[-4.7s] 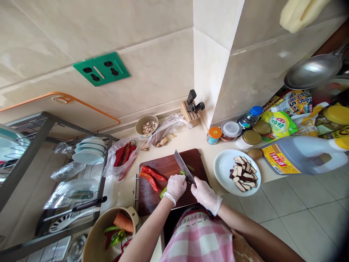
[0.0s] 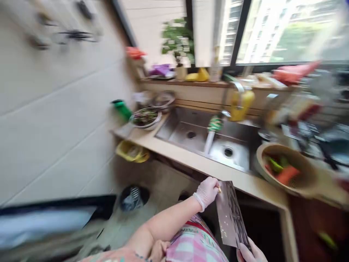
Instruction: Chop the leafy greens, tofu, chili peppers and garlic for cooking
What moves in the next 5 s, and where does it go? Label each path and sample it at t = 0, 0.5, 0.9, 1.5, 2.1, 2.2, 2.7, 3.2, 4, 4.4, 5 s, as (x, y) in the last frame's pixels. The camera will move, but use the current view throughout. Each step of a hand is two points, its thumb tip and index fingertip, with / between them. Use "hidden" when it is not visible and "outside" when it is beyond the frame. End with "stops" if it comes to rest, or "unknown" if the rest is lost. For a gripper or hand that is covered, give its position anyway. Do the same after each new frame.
cleaver with black handle: hidden (137, 159) (209, 186) outside outside outside outside outside outside outside outside
long green chili pepper: (327, 241) (327, 241) (327, 241) outside outside outside outside hidden outside outside outside

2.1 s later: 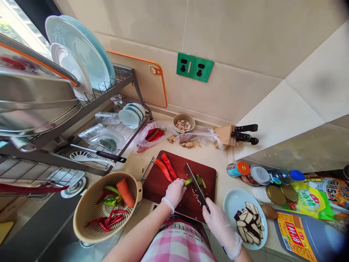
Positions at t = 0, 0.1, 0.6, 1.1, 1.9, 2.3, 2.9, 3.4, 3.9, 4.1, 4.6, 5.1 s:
cleaver with black handle: (196, 185) (195, 183) (199, 176) (205, 176) (202, 172) (201, 169) (200, 168) (201, 168) (198, 169) stops
long green chili pepper: (188, 182) (187, 182) (191, 177) (201, 180) (200, 178) (199, 177) (198, 177) (197, 177) (196, 179) stops
left hand: (184, 187)/(184, 186) (184, 187)/(185, 186) (186, 186)/(187, 180) (199, 185)/(199, 184) (199, 182)/(200, 184) (199, 182)/(200, 185) (195, 182)/(195, 180) (194, 181)/(194, 180) (193, 177)/(191, 178) (193, 178)/(191, 179) (195, 179)/(194, 178) (193, 177)/(192, 178)
right hand: (204, 205)/(203, 201) (202, 202)/(200, 198) (206, 197)/(205, 193) (214, 195)/(212, 196) (209, 188)/(207, 189) (208, 186)/(206, 187) (206, 185)/(204, 186) (206, 185)/(204, 187) (205, 187)/(203, 189) (206, 187)/(205, 190) (205, 187)/(203, 190) (203, 188)/(201, 191)

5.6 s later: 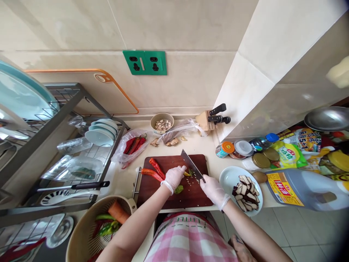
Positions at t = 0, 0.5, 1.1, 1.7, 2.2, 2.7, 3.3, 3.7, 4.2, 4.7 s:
cleaver with black handle: (192, 165) (187, 169) (185, 164) (193, 165) (188, 164) (190, 166) (190, 169) (190, 172) (189, 173) (185, 169)
long green chili pepper: (187, 174) (188, 175) (187, 175) (190, 172) (191, 174) (190, 174) (184, 189) (186, 179) stops
left hand: (182, 175)/(183, 172) (184, 175)/(183, 173) (181, 176)/(182, 176) (188, 175)/(186, 175) (184, 174)/(184, 174) (186, 176)/(185, 177) (181, 190)/(181, 187) (183, 183)/(180, 180) (180, 179)/(182, 179) (185, 186)/(181, 181)
right hand: (202, 179)/(201, 183) (199, 181)/(199, 184) (195, 178)/(195, 182) (202, 179)/(202, 183) (199, 178)/(199, 182) (199, 181)/(200, 185) (198, 182)/(198, 186) (203, 187)/(202, 189) (200, 185)/(201, 189) (197, 183)/(196, 186)

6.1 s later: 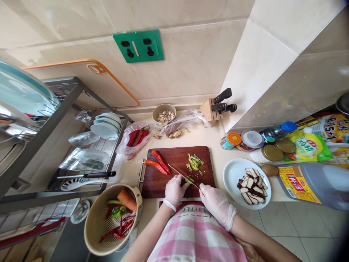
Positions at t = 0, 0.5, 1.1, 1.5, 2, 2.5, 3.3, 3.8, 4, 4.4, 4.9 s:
cleaver with black handle: (183, 176) (180, 172) (188, 171) (188, 173) (189, 168) (189, 175) (188, 176) (200, 171) (200, 171) (195, 178) (193, 175)
long green chili pepper: (189, 180) (189, 179) (190, 181) (190, 182) (185, 183) (186, 178) (190, 174) (193, 172) (192, 173) (188, 175) (188, 173)
left hand: (187, 184)/(184, 179) (186, 181)/(186, 181) (187, 185)/(186, 182) (186, 183)/(185, 184) (182, 183)/(181, 186) (183, 181)/(181, 182) (185, 176)/(184, 178) (189, 170)/(188, 166) (189, 171)/(189, 170) (183, 177)/(184, 176) (182, 176)/(184, 175)
right hand: (202, 189)/(202, 192) (198, 183)/(197, 187) (202, 182)/(204, 187) (202, 183)/(203, 187) (201, 181)/(201, 186) (205, 187)/(206, 192) (209, 188)/(209, 192) (216, 186)/(216, 193) (216, 188)/(215, 194) (212, 192)/(211, 198) (210, 188)/(211, 194)

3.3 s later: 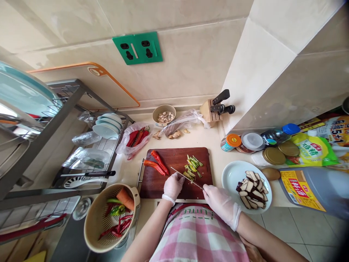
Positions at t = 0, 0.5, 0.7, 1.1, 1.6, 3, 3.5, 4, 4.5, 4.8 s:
cleaver with black handle: (186, 178) (198, 173) (198, 173) (193, 180) (190, 177) hidden hidden (200, 171) (189, 167) (188, 167)
long green chili pepper: (188, 175) (190, 174) (190, 174) (186, 176) (186, 175) (190, 175) (190, 175) (190, 175) (191, 169) (191, 168)
left hand: (183, 178)/(182, 180) (187, 171)/(187, 167) (187, 172)/(187, 171) (181, 178)/(183, 178) (180, 177)/(182, 176) outside unknown

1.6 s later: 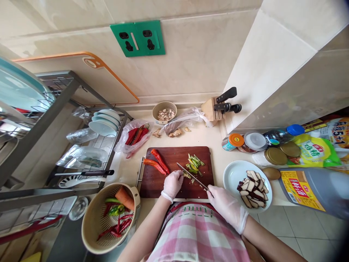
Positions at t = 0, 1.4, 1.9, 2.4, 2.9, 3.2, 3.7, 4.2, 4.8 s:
cleaver with black handle: (192, 176) hidden hidden (203, 171) (190, 166) (189, 167) (188, 165) (200, 159) (201, 168)
long green chili pepper: (187, 174) (191, 174) (191, 174) (191, 174) (193, 168) (192, 167) (192, 168) (192, 167) (190, 171)
left hand: (182, 176)/(183, 175) outside unknown

